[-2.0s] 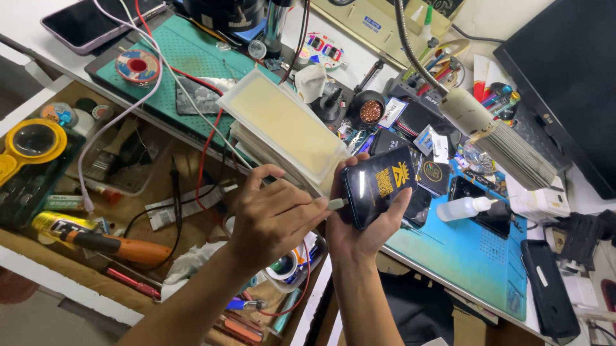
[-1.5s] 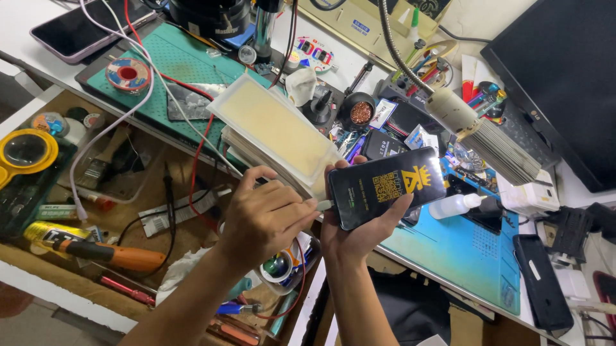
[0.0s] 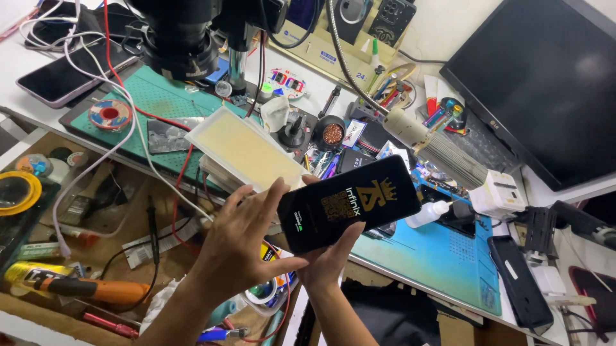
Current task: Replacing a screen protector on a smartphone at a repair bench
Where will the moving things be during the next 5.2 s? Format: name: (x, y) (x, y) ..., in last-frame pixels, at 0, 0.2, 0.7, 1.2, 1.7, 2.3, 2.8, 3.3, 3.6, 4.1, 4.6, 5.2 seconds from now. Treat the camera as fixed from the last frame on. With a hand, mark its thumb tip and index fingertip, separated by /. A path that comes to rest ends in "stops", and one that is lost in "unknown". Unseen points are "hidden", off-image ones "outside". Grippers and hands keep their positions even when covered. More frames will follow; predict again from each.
black smartphone with gold crown print: (350, 204) (347, 207) (346, 217) (342, 223) (342, 222) (342, 223) (339, 234) (334, 249) (333, 251) (330, 267) (317, 272) (325, 268)
white charging cable: (176, 189) (176, 189) (176, 189) (176, 189) (176, 189) (176, 189) (176, 189) (176, 189) (176, 189) (176, 189) (191, 184) (313, 282)
left hand: (308, 263)/(278, 184) (305, 255)/(270, 182) (304, 266)/(283, 189) (301, 274)/(289, 194) (281, 250)/(273, 185) (279, 248)/(276, 187) (292, 271)/(297, 202) (295, 279)/(321, 222) (299, 278)/(321, 224) (304, 299)/(330, 239) (278, 256)/(281, 234) (268, 201)/(310, 175)
right hand: (361, 225)/(319, 182) (364, 231)/(317, 182) (342, 239)/(329, 202) (314, 247)/(311, 220) (319, 247)/(324, 211) (312, 246)/(332, 199) (302, 255)/(315, 215) (297, 268)/(326, 220) (298, 274)/(302, 237) (320, 278)/(323, 245) (310, 281)/(304, 256) (320, 274)/(304, 268)

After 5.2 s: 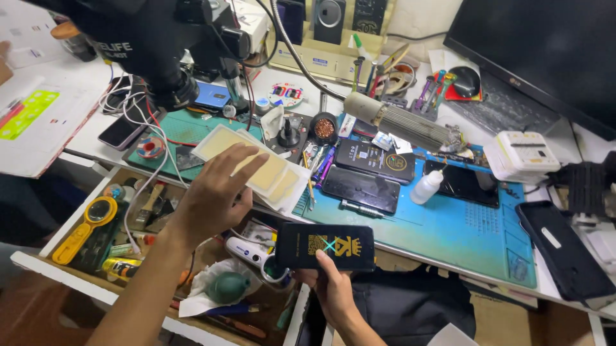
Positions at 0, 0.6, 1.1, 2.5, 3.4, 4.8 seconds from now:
black smartphone with gold crown print: (325, 247) (316, 252) (313, 254) (312, 256) (311, 256) (281, 252)
left hand: (245, 188)/(265, 160) (273, 278)/(283, 216) (266, 249)/(267, 249) (285, 276)/(302, 256) (283, 272)/(299, 257) (264, 280)/(266, 256)
right hand: (318, 252)/(308, 249) (309, 260)/(299, 251) (308, 262)/(292, 252) (294, 269)/(293, 254) (291, 271)/(289, 256) (327, 243)/(298, 248)

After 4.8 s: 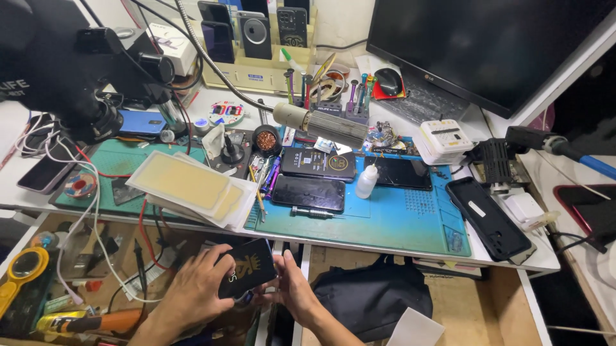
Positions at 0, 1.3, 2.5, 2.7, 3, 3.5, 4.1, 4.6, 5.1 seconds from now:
black smartphone with gold crown print: (241, 268) (246, 269) (242, 261) (241, 259) (231, 258) (223, 262) (231, 260) (229, 262) (222, 259)
left hand: (227, 301)/(225, 276) (243, 289)/(246, 266) (241, 290)/(235, 265) (238, 284)/(236, 258) (229, 284)/(226, 259) (216, 289)/(218, 260) (228, 286)/(230, 260) (224, 284)/(229, 254) (196, 276)/(202, 252)
right hand: (284, 251)/(257, 261) (200, 184)/(232, 171) (208, 170)/(233, 163) (249, 181)/(259, 166) (302, 264)/(293, 260) outside outside outside outside

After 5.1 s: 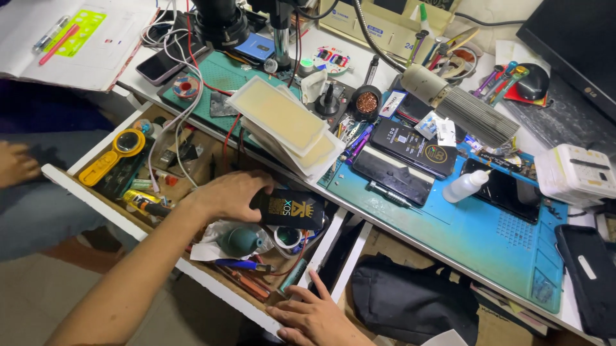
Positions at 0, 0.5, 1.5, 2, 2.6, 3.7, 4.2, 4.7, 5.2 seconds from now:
yellow screen protector in translucent sleeve: (278, 115) (278, 115) (295, 107) (447, 250) (423, 278) (421, 275) (419, 280) (412, 272) (415, 263)
left hand: (256, 214)/(268, 193) (242, 148)/(261, 141) (273, 111)/(286, 110) (430, 251)/(441, 241) (413, 231)/(417, 224) (408, 248)/(403, 246) (410, 245)/(406, 235) (401, 221)/(401, 221) (403, 220)/(410, 219)
right hand: (279, 328)/(269, 307) (297, 309)/(284, 288) (340, 275)/(331, 254) (484, 261)/(431, 244) (457, 274)/(398, 259) (449, 277)/(396, 272) (444, 287)/(391, 268) (442, 277)/(388, 279) (444, 268)/(387, 263)

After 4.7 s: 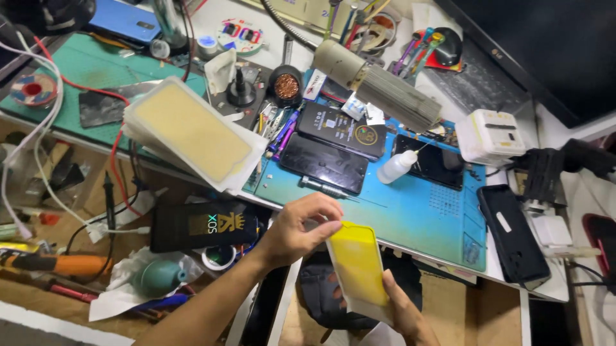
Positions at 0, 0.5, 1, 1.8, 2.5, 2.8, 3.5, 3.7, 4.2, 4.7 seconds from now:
yellow screen protector in translucent sleeve: (359, 269) (362, 260) (358, 249) (381, 245) (367, 253) (364, 248) (368, 248) (370, 252) (388, 250) (389, 246)
left hand: (340, 224)/(340, 223) (342, 218)/(350, 214) (347, 228)/(346, 201) (352, 239)/(358, 216) (352, 240)/(348, 253) (349, 231)/(358, 242) (350, 238)/(358, 246) (353, 241)/(360, 247) (365, 265)/(369, 262) (361, 262)/(365, 255)
right hand: (388, 269)/(338, 276) (390, 257)/(335, 261) (377, 255)/(352, 248) (380, 276)/(345, 255) (357, 273)/(332, 268) (354, 272)/(329, 264) (357, 272)/(345, 252) (374, 263)/(360, 243) (399, 258)/(384, 248) (395, 255)/(382, 242)

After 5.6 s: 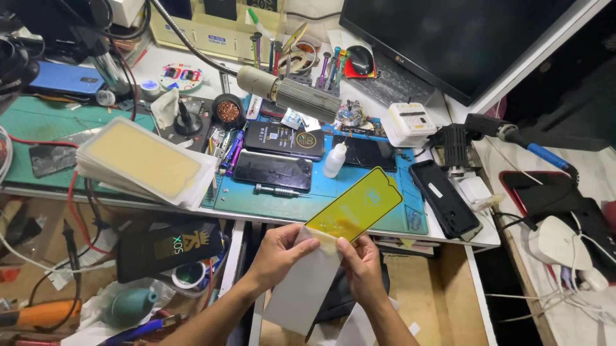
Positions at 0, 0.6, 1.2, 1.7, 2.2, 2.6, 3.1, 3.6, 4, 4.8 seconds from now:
yellow screen protector in translucent sleeve: (333, 231) (333, 248) (304, 270) (371, 213) (385, 210) stops
yellow screen protector in translucent sleeve: (140, 158) (140, 158) (140, 158) (140, 158) (146, 157) (134, 136) (269, 204) (324, 249) (313, 264) (301, 267)
left hand: (318, 241)/(318, 244) (321, 242)/(324, 239) (316, 230)/(316, 233) (320, 236)/(320, 215) (152, 197)/(182, 160) (118, 159)/(123, 142) (254, 203)/(261, 196) (310, 253)/(310, 219) (291, 230)/(296, 229) (284, 250)/(283, 249)
right hand: (342, 241)/(338, 231) (375, 225)/(359, 210) (354, 233)/(331, 229) (386, 219)/(379, 219) (382, 220)/(405, 199) (367, 228)/(372, 203) (339, 242)/(325, 231) (331, 255)/(318, 254) (316, 267)/(312, 273) (309, 275)/(311, 281)

